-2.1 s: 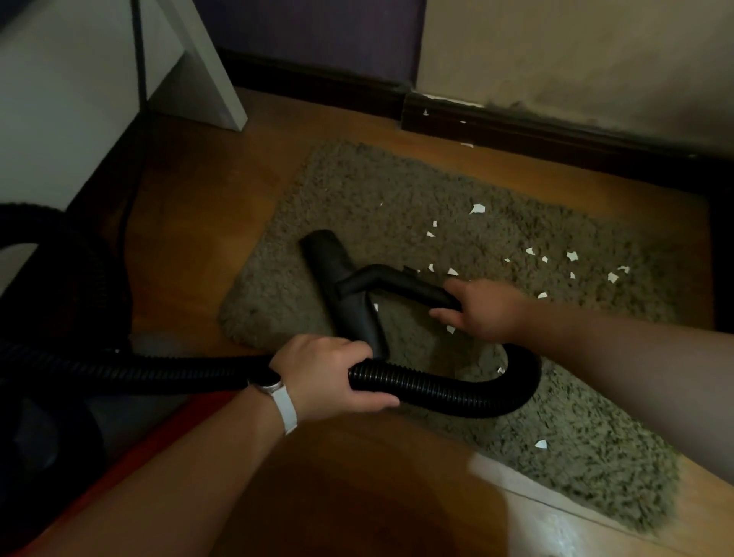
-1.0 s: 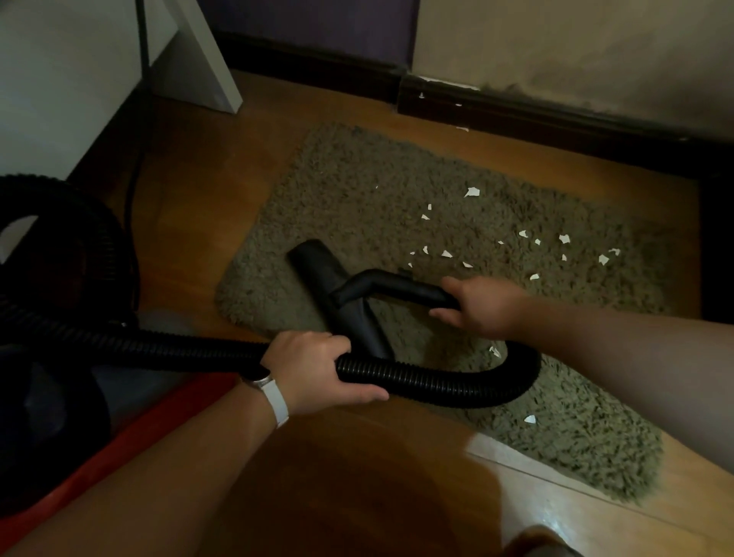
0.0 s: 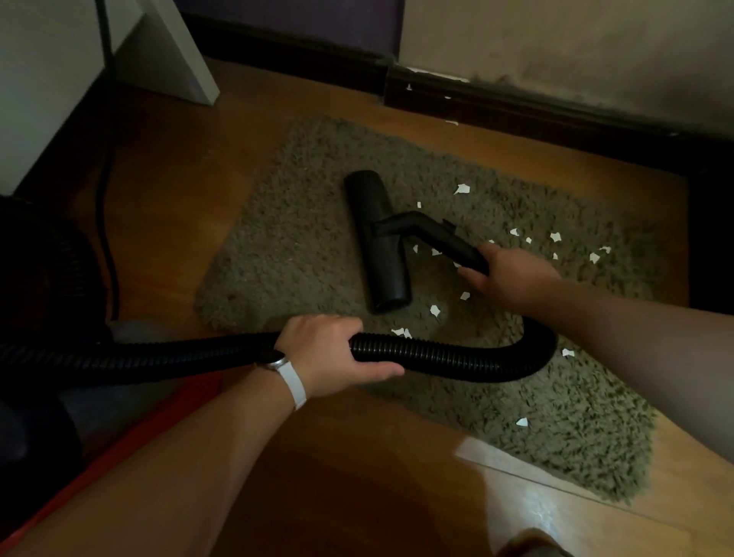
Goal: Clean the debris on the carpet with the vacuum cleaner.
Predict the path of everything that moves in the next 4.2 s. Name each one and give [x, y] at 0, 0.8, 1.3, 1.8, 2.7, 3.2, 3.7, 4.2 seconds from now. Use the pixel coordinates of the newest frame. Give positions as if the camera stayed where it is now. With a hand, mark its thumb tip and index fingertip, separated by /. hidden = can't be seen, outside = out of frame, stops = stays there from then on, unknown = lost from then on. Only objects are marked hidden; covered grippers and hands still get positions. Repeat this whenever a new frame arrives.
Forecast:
black vacuum hose with floor nozzle: [407, 223] [494, 226] [439, 208] [510, 195] [487, 222] [482, 183] [498, 184] [527, 201]
left hand: [399, 365]/[354, 347] [432, 325]/[389, 310] [419, 329]/[375, 312] [439, 324]/[399, 308] [447, 340]/[400, 320] [428, 330]/[384, 311] [436, 318]/[393, 304] [447, 334]/[406, 313]
right hand: [461, 267]/[479, 262] [530, 291]/[548, 293] [488, 260]/[509, 257] [540, 262]/[557, 263] [532, 281]/[547, 277] [516, 247]/[534, 252] [536, 249]/[541, 235] [563, 275]/[571, 266]

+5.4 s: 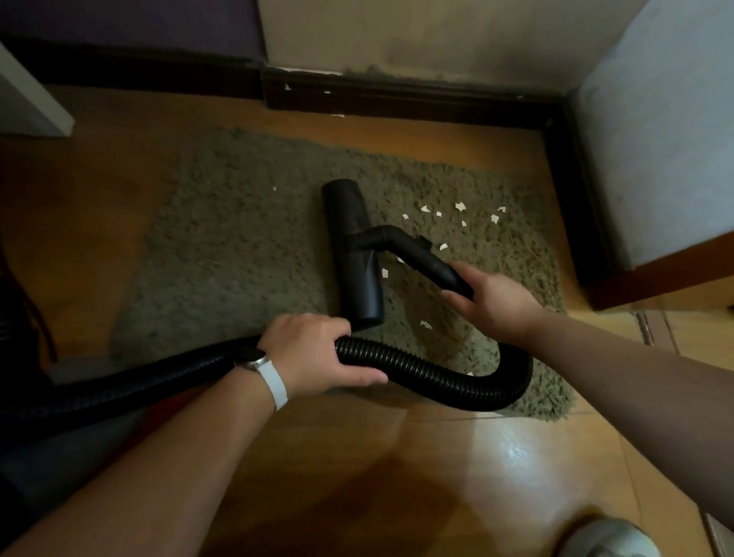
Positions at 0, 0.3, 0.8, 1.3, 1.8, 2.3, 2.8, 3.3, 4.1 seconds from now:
black vacuum hose with floor nozzle: [384, 237] [362, 242] [400, 207] [385, 225] [342, 307] [396, 284] [357, 299] [389, 280] [368, 303]
left hand: [384, 371]/[339, 351] [382, 363]/[335, 340] [381, 349]/[338, 333] [388, 365]/[343, 344] [394, 430]/[346, 404] [414, 427]/[364, 402] [408, 437]/[362, 410] [417, 428]/[365, 400] [415, 433]/[362, 404]
right hand: [444, 291]/[445, 272] [425, 283]/[427, 269] [446, 259]/[450, 251] [443, 277]/[445, 266] [412, 331]/[412, 304] [460, 320]/[463, 302] [424, 325]/[422, 295] [452, 319]/[453, 297] [432, 331]/[432, 303]

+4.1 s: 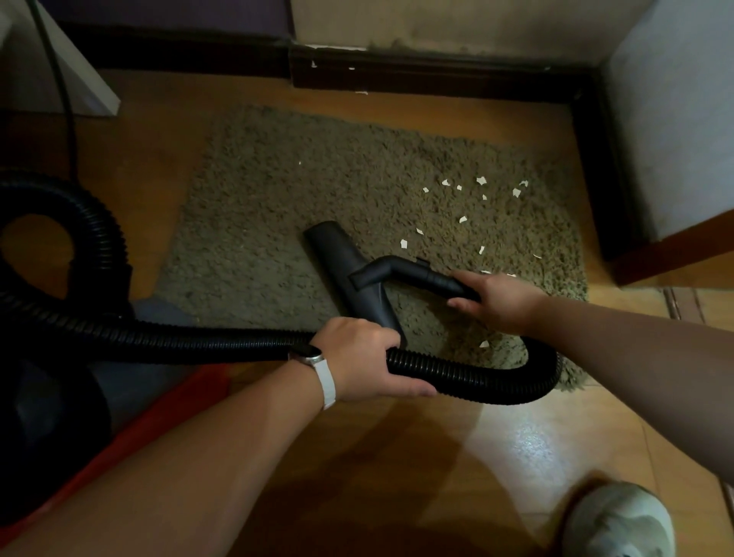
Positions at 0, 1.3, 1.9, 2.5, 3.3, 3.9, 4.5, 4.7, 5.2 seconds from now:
black vacuum hose with floor nozzle: [388, 268] [387, 263] [409, 237] [443, 223] [444, 193] [491, 169] [440, 164] [477, 174] [513, 163]
left hand: [430, 385]/[380, 359] [434, 383]/[385, 359] [436, 381]/[394, 356] [439, 350]/[393, 326] [429, 319]/[383, 302] [432, 301]/[389, 294] [423, 295]/[384, 289] [439, 302]/[394, 291] [441, 282]/[396, 275]
right hand: [449, 298]/[451, 273] [455, 290]/[453, 262] [468, 281]/[473, 268] [495, 270]/[501, 254] [488, 243]/[496, 235] [515, 229]/[524, 234] [480, 216]/[489, 210] [510, 231]/[517, 229] [536, 221]/[547, 220]

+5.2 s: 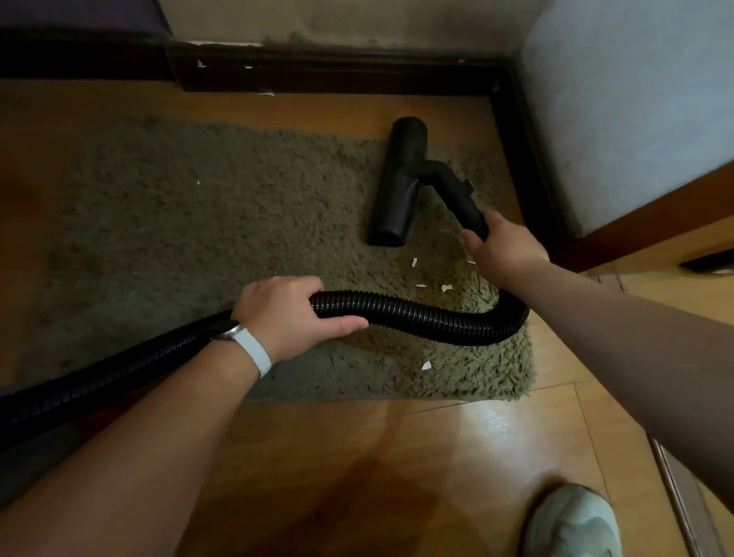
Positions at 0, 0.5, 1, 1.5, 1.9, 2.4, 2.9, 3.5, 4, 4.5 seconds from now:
black vacuum hose with floor nozzle: [431, 172] [478, 191] [453, 185] [466, 204] [465, 189] [480, 186] [507, 196] [424, 233] [475, 261] [473, 280]
left hand: [364, 318]/[317, 311] [394, 300]/[341, 290] [390, 307]/[345, 293] [398, 312]/[351, 295] [395, 317]/[350, 302] [399, 301]/[352, 288] [406, 313]/[360, 297] [412, 351]/[371, 325] [441, 390]/[393, 352] [446, 416]/[396, 377]
right hand: [464, 229]/[475, 226] [501, 254]/[510, 254] [481, 244]/[490, 249] [489, 267]/[497, 270] [489, 252]/[499, 254] [500, 249]/[507, 253] [523, 263]/[531, 266] [477, 289]/[481, 275] [520, 325]/[525, 311] [520, 345]/[523, 324]

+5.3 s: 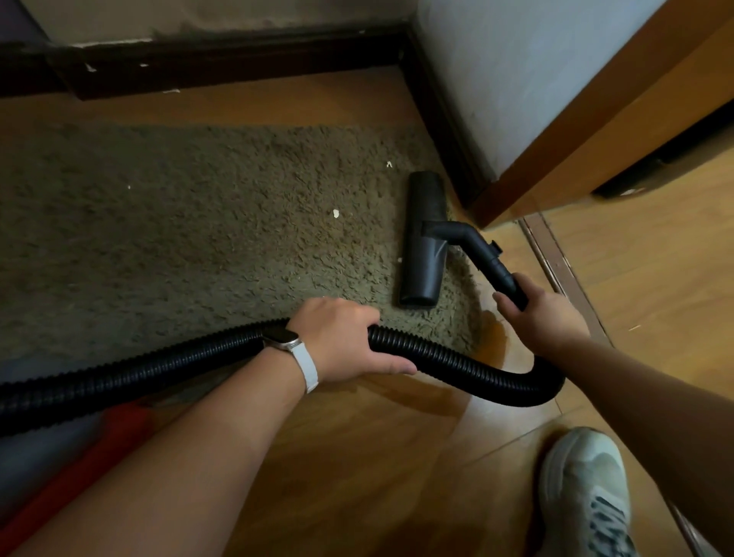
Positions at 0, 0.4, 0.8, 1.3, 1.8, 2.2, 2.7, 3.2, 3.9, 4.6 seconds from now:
black vacuum hose with floor nozzle: [456, 232] [465, 232] [455, 219] [420, 238] [450, 241] [432, 221] [459, 211] [426, 173] [438, 153] [399, 132]
left hand: [415, 366]/[364, 337] [423, 371]/[374, 341] [425, 371]/[373, 342] [418, 369]/[369, 339] [422, 382]/[371, 348] [416, 374]/[366, 345] [430, 360]/[377, 335] [395, 340]/[341, 321] [399, 292]/[349, 295] [371, 286]/[328, 288]
right hand: [497, 295]/[505, 288] [502, 297]/[510, 283] [502, 280]/[513, 254] [478, 288]/[482, 272] [494, 302]/[499, 286] [482, 275]/[492, 267] [501, 264]/[510, 255] [466, 228]/[475, 221] [477, 208]/[481, 214] [437, 185]/[444, 188]

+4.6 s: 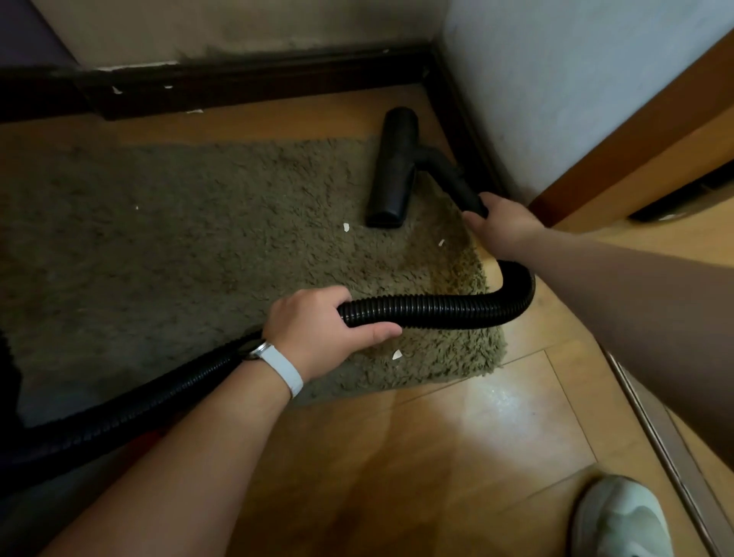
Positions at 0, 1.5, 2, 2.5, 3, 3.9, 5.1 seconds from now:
black vacuum hose with floor nozzle: [427, 158] [442, 166] [435, 166] [372, 169] [411, 171] [425, 152] [416, 144]
left hand: [396, 325]/[348, 322] [400, 330]/[351, 326] [387, 335]/[338, 330] [387, 342]/[339, 336] [391, 349]/[340, 343] [394, 332]/[340, 331] [401, 305]/[351, 316]
right hand: [464, 210]/[470, 213] [481, 223]/[488, 224] [461, 224]/[467, 224] [429, 218]/[436, 209] [456, 226]/[459, 218] [450, 219]/[463, 218] [443, 214]/[455, 209]

